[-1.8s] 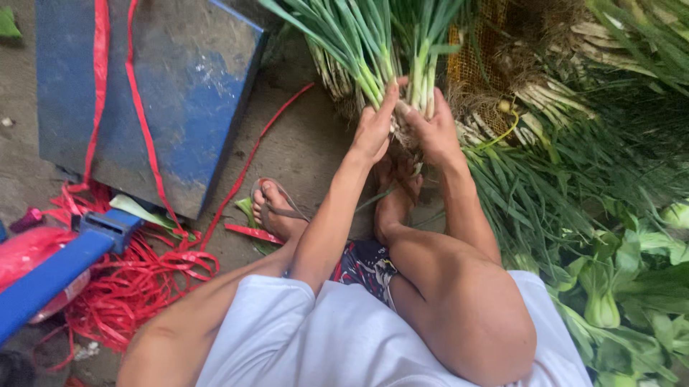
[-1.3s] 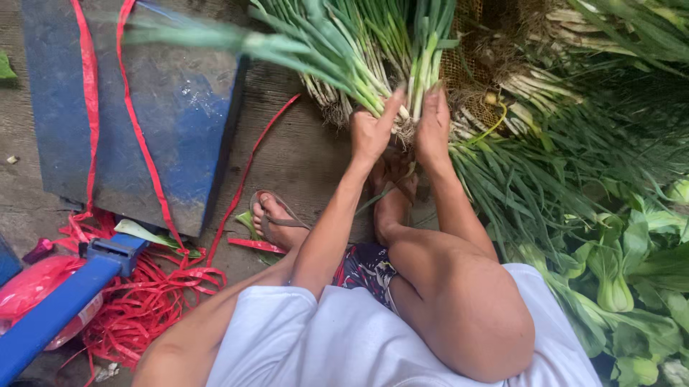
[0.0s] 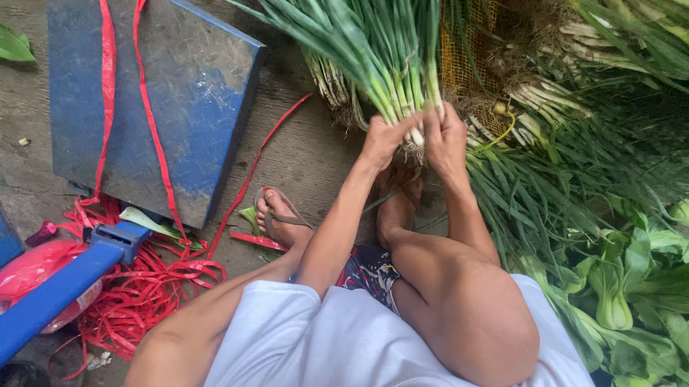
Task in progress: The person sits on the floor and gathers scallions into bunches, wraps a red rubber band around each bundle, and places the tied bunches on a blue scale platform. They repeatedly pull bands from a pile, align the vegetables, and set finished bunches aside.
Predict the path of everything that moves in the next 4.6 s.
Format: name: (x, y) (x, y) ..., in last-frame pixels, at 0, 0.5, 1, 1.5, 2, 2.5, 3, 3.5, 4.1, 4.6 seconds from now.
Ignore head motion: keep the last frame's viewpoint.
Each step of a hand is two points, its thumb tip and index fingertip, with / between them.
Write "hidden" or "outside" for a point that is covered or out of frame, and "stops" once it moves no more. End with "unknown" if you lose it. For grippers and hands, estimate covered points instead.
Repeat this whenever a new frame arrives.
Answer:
thick-stemmed scallion bunch: (385, 54) (382, 51) (388, 61) (420, 55) (404, 77) (512, 57) (513, 54) (568, 12) (406, 32) (209, 86)
left hand: (421, 110)/(424, 101) (428, 114)/(436, 105) (420, 115)/(437, 107) (440, 168)/(445, 156) (409, 81)/(430, 66) (375, 101)/(325, 80) (518, 101)/(524, 78) (538, 180)/(584, 92) outside (160, 125)/(115, 121)
right hand: (429, 107)/(423, 112) (429, 92)/(433, 74) unknown

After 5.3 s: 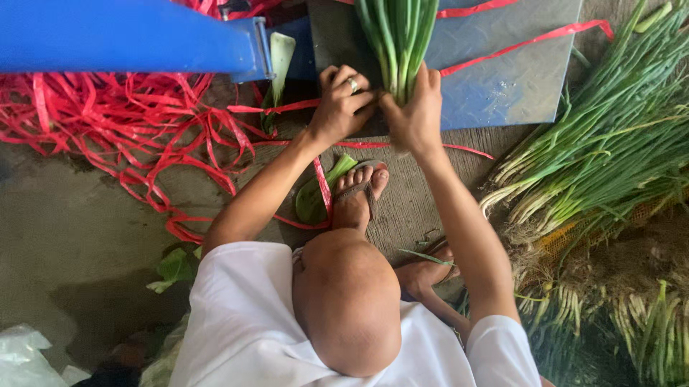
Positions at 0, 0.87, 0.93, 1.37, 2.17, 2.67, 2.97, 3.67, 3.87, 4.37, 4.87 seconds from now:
thick-stemmed scallion bunch: (398, 32) (394, 50) stops
slender scallion bunch: hidden hidden hidden hidden (589, 200) (559, 205) (565, 237) (532, 216) (539, 222) stops
red plastic ribbon: (458, 67) (430, 94) (429, 96) (396, 105) stops
red plastic ribbon: (463, 12) (463, 12) (463, 12) (459, 9) (458, 19) (458, 25) stops
left hand: (376, 105)/(376, 95) (359, 102)/(361, 91) (359, 104)/(359, 92) (326, 20)/(325, 7) (328, 68)/(327, 37) (455, 232)/(453, 231) (473, 227)/(472, 221) (474, 235)/(467, 236) (476, 235)/(468, 240) (476, 215)/(473, 233) (471, 226)/(468, 237)
right hand: (387, 94)/(414, 57) (438, 102)/(438, 96) (443, 103)/(443, 96) (487, 16)/outside (437, 95)/(451, 71) (501, 226)/(539, 227) (518, 253)/(515, 236) (502, 242)/(494, 237) (520, 234)/(527, 227) (490, 229)/(490, 228) (518, 250)/(514, 252)

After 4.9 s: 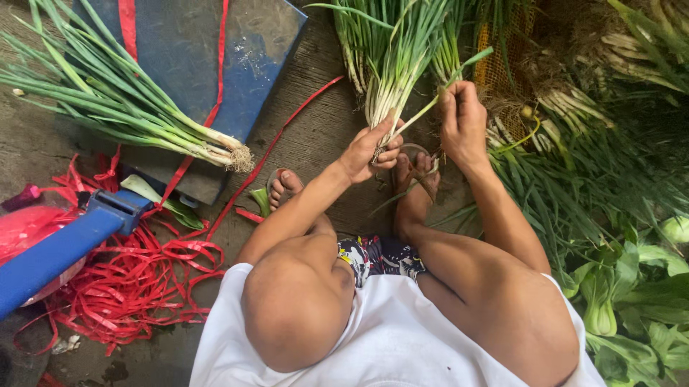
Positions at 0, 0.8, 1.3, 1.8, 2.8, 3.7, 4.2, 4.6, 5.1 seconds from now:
slender scallion bunch: (401, 59) (399, 66) (395, 68) (392, 65) (390, 78) (388, 84) stops
left hand: (385, 117)/(400, 125) (372, 117)/(401, 126) (372, 117)/(383, 143) (370, 114)/(392, 124) (393, 107)/(396, 119) (391, 107)/(394, 117) (377, 114)/(390, 108) (371, 108)/(389, 122) (383, 144)/(391, 128)
right hand: (450, 88)/(452, 92) (415, 75)/(417, 68) (395, 120)/(398, 114) (414, 99)/(413, 100) (375, 199)/(374, 195) (372, 177)/(384, 179) (424, 120)/(412, 104) (391, 121)/(391, 102) (386, 117)/(391, 112)

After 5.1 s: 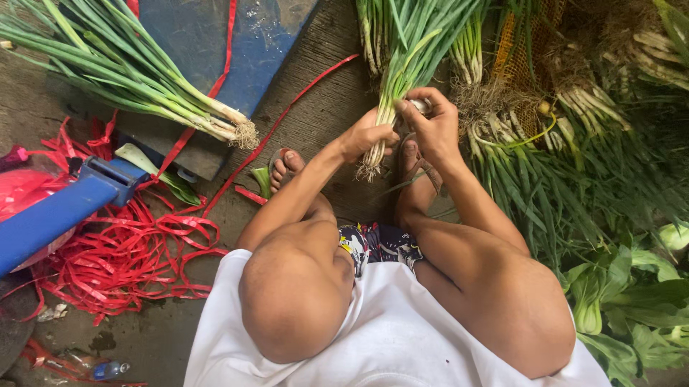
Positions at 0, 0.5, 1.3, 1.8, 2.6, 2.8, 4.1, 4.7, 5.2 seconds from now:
slender scallion bunch: (407, 67) (407, 68) (420, 65) (411, 60) (329, 47) (333, 49) (383, 57) (373, 54) (400, 49)
scallion bunch with bushy roots: (468, 48) (468, 48) (468, 48) (468, 48) (468, 48) (462, 42) (434, 55) (522, 52) (431, 56)
left hand: (394, 131)/(403, 115) (387, 126)/(397, 116) (408, 133)/(407, 100) (398, 113)/(401, 88) (354, 93)/(360, 81) (357, 105)/(361, 91) (401, 119)/(413, 92) (394, 110)/(406, 85) (420, 115)/(440, 107)
right hand: (400, 103)/(405, 98) (403, 108)/(406, 112) (429, 113)/(432, 107) (422, 111)/(422, 112) (458, 60)/(480, 44) (461, 88)/(474, 77) (427, 100)/(418, 86) (490, 98)/(477, 79) (415, 156)/(421, 119)

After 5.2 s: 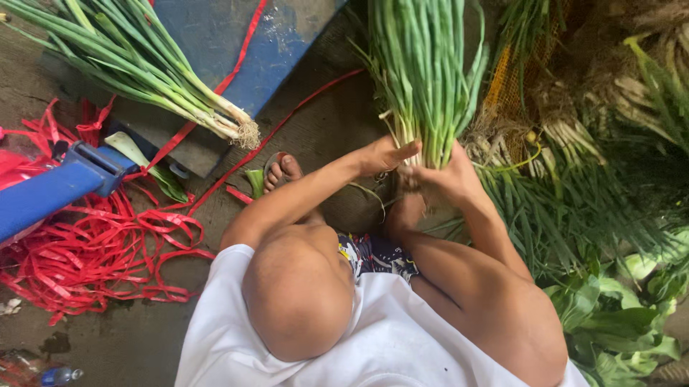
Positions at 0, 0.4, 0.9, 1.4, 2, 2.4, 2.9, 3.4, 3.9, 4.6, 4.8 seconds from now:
slender scallion bunch: (409, 75) (481, 123) outside (157, 30) (186, 50) (161, 47) stops
scallion bunch with bushy roots: (444, 86) (509, 126) outside (160, 6) (218, 34) (202, 33) stops
small leafy scallion bunch: hidden hidden outside outside outside outside (420, 36) outside outside outside (395, 24)
right hand: (412, 176)/(419, 141) (555, 236)/(539, 204) (638, 120)/(624, 57) (229, 80)/(210, 22) (254, 87)/(246, 17) (395, 58)/(407, 46) (421, 129)/(421, 119) (450, 83)/(446, 84) (394, 91)/(403, 44) (454, 86)/(443, 78) (414, 123)/(413, 116)

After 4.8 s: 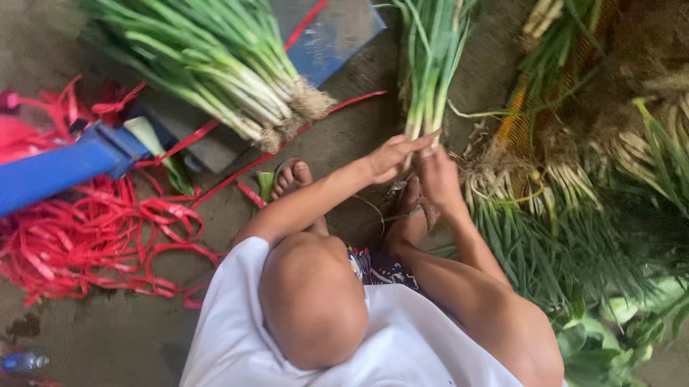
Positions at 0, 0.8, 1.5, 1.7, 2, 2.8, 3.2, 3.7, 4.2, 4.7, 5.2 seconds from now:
small leafy scallion bunch: (433, 59) (435, 99) (433, 102) (434, 100) (430, 100) (386, 60) (361, 41) (424, 103) (420, 107) (417, 107) (410, 105)
small scallion bunch: hidden hidden hidden hidden hidden (418, 73) (487, 105) (449, 110) (439, 112) stops
left hand: (429, 139)/(439, 136) (408, 159)/(417, 157) (408, 160)/(409, 157) (405, 160)/(403, 160) (394, 160)/(394, 161) (379, 80)/(391, 75) (359, 54)/(370, 45) (422, 163)/(428, 161) (419, 165)/(426, 160) (413, 157)/(421, 158) (404, 149)/(417, 150)
right hand: (429, 150)/(427, 143) (423, 139)/(429, 138) (430, 118)/(436, 106) (460, 94)/(463, 71) (459, 98)/(459, 91) (395, 109)/(425, 88) (473, 133)/(479, 116) (435, 151)/(436, 148) (446, 115)/(449, 101) (427, 122)/(433, 113) (421, 166)/(416, 151)

